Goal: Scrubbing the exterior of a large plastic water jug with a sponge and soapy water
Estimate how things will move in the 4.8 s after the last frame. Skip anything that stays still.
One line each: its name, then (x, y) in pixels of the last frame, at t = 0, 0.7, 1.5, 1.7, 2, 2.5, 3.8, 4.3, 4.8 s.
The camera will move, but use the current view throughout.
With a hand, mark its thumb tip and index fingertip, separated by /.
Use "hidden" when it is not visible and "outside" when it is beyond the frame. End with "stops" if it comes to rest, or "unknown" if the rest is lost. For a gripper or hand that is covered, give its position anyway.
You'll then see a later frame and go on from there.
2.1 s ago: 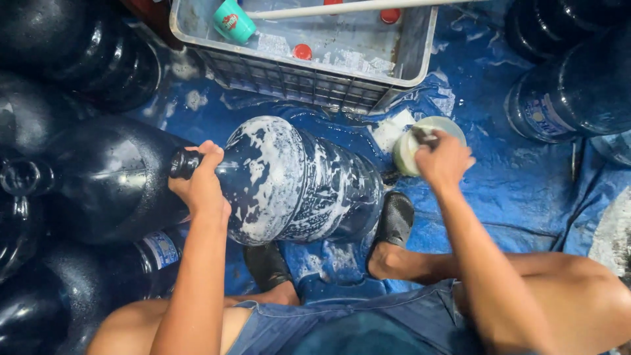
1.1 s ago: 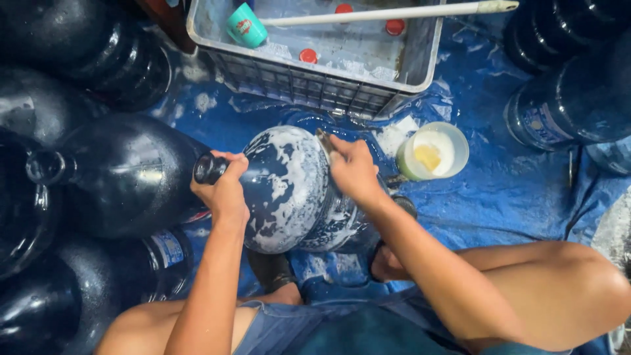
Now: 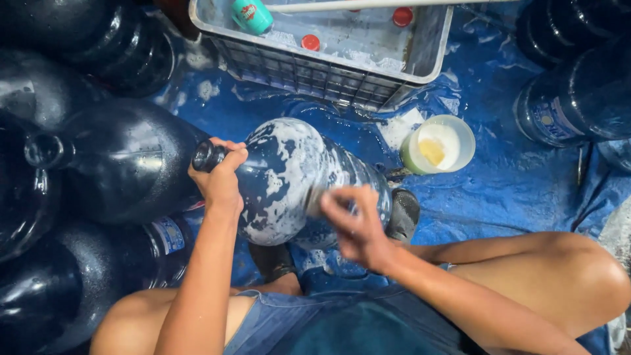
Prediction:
large soapy blue water jug: (294, 183) (293, 179) (297, 183) (299, 171) (296, 178) (297, 180) stops
small dark scrubbing sponge: (317, 200) (308, 217) (404, 147) (352, 167) (334, 185) (336, 168) (337, 152) (344, 176) (321, 186)
left hand: (248, 153)/(229, 148) (237, 148)/(218, 149) (252, 168)/(227, 153) (254, 146)/(219, 127) (242, 139)/(220, 140) (245, 144)/(222, 149) (252, 150)/(234, 150) (251, 154)/(234, 154) (248, 151)/(229, 151)
right hand: (325, 203)/(311, 216) (333, 227)/(306, 219) (402, 165)/(409, 139) (357, 188)/(356, 162) (343, 202)/(341, 183) (339, 188)/(338, 165) (337, 172)/(343, 149) (352, 195)/(348, 178) (334, 204)/(324, 186)

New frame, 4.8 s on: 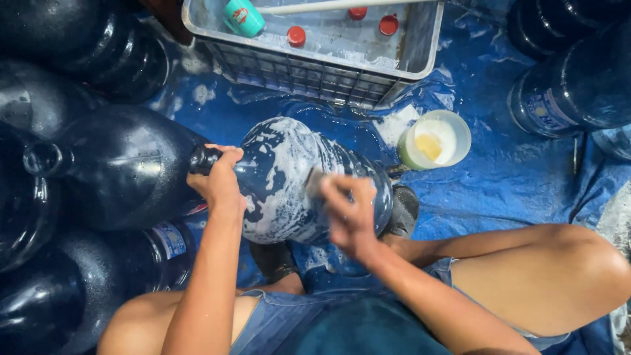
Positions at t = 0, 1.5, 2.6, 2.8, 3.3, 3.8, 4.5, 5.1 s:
small dark scrubbing sponge: (315, 183) (327, 182) (329, 182) (321, 130) (325, 135) (321, 177) (324, 165) (329, 204)
left hand: (242, 151)/(222, 152) (222, 142)/(198, 146) (231, 145)/(209, 147) (237, 146)/(215, 148) (243, 151)/(223, 149) (236, 148)/(218, 146) (248, 156)/(228, 146) (228, 154)/(219, 151)
right hand: (329, 201)/(319, 183) (332, 201)/(328, 185) (317, 201)/(329, 178) (323, 137)/(323, 125) (330, 149)/(332, 134) (327, 198)/(323, 180) (335, 188)/(330, 167) (317, 223)/(330, 197)

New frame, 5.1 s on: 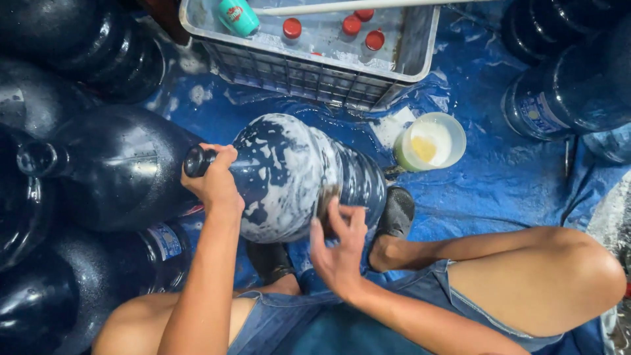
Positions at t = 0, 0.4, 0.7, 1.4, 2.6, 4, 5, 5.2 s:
large soapy blue water jug: (292, 179) (284, 180) (286, 181) (296, 183) (294, 192) (293, 193) (297, 192) (301, 186)
small dark scrubbing sponge: (327, 205) (319, 185) (333, 165) (332, 200) (339, 162) (339, 185) (346, 183) (371, 156)
left hand: (227, 155)/(218, 152) (226, 154)/(205, 150) (228, 154)/(209, 154) (237, 153)/(214, 149) (249, 165)/(227, 158) (248, 165)/(226, 156) (250, 168)/(227, 157) (246, 166)/(223, 151)
right hand: (315, 223)/(329, 198) (329, 203)/(324, 184) (338, 183)/(336, 162) (323, 218)/(334, 193) (344, 183)/(345, 159) (346, 201)/(342, 182) (352, 208)/(347, 180) (385, 166)/(372, 151)

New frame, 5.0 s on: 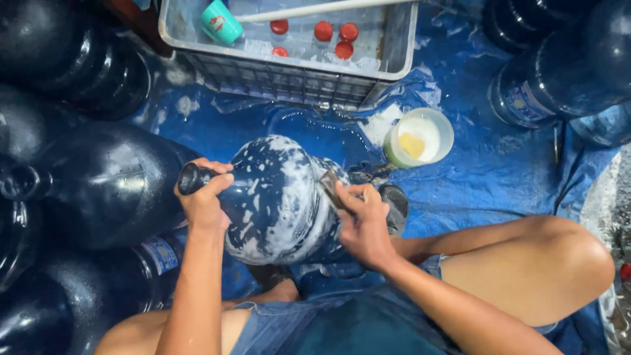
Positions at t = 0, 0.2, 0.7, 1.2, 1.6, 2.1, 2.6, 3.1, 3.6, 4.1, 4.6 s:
large soapy blue water jug: (284, 200) (288, 195) (287, 182) (283, 190) (279, 194) (285, 201) (283, 211) (286, 205) (284, 192) (287, 197) (289, 196)
small dark scrubbing sponge: (332, 188) (358, 159) (413, 140) (332, 174) (333, 176) (320, 160) (336, 200) (325, 173) (323, 200) (336, 183) (350, 208)
left hand: (235, 180)/(212, 170) (231, 178)/(207, 165) (216, 165)/(188, 153) (223, 172)/(200, 165) (218, 178)/(195, 172) (238, 187)/(214, 175) (225, 168)/(206, 169) (238, 175)/(218, 171) (226, 163)/(200, 167) (232, 168)/(212, 168) (242, 191)/(216, 174)
right hand: (340, 213)/(333, 186) (373, 169)/(359, 154) (418, 147)/(419, 143) (342, 195)/(334, 171) (340, 199)/(334, 173) (324, 174)/(319, 151) (335, 218)/(338, 195) (324, 190)/(328, 165) (324, 220)/(322, 193) (333, 206)/(338, 181) (341, 226)/(354, 200)

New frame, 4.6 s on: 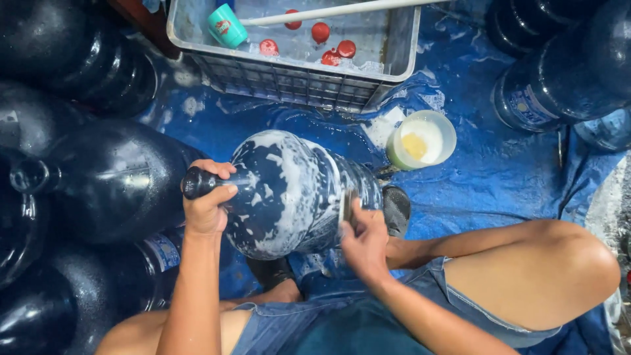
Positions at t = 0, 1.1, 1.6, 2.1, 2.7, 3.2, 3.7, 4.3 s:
large soapy blue water jug: (288, 195) (284, 199) (282, 198) (286, 198) (286, 208) (284, 203) (284, 188) (288, 198)
small dark scrubbing sponge: (349, 208) (332, 179) (309, 190) (325, 199) (341, 182) (324, 208) (341, 175) (323, 150)
left hand: (241, 191)/(215, 173) (232, 172)/(209, 165) (231, 173)/(210, 169) (235, 174)/(214, 170) (240, 183)/(217, 170) (215, 157)/(185, 161) (227, 172)/(200, 163) (228, 171)/(205, 169)
right hand: (340, 226)/(353, 199) (337, 199)/(333, 173) (322, 204)/(315, 181) (316, 218)/(324, 190) (346, 200)/(346, 177) (330, 225)/(325, 205) (344, 191)/(348, 172) (333, 158)/(327, 151)

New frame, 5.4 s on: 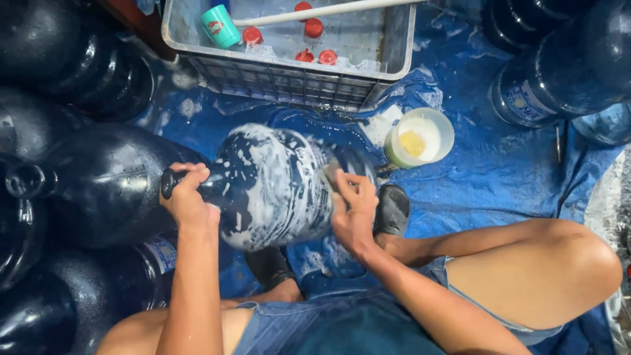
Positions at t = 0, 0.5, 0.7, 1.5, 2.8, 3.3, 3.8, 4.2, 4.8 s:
small dark scrubbing sponge: (332, 176) (325, 139) (323, 171) (326, 204) (328, 183) (307, 170) (316, 160) (330, 207) (339, 179)
left hand: (207, 174)/(183, 171) (225, 185)/(194, 170) (201, 158)/(178, 159) (194, 157)/(173, 164) (211, 162)/(189, 162) (211, 162)/(189, 164) (221, 168)/(199, 167) (212, 165)/(188, 169) (225, 177)/(201, 169)
right hand: (338, 195)/(336, 173) (328, 153)/(332, 139) (318, 187)/(325, 169) (332, 205)/(327, 212) (320, 198)/(327, 174) (299, 187)/(307, 168) (319, 179)/(317, 159) (322, 226)/(330, 201) (348, 194)/(341, 173)

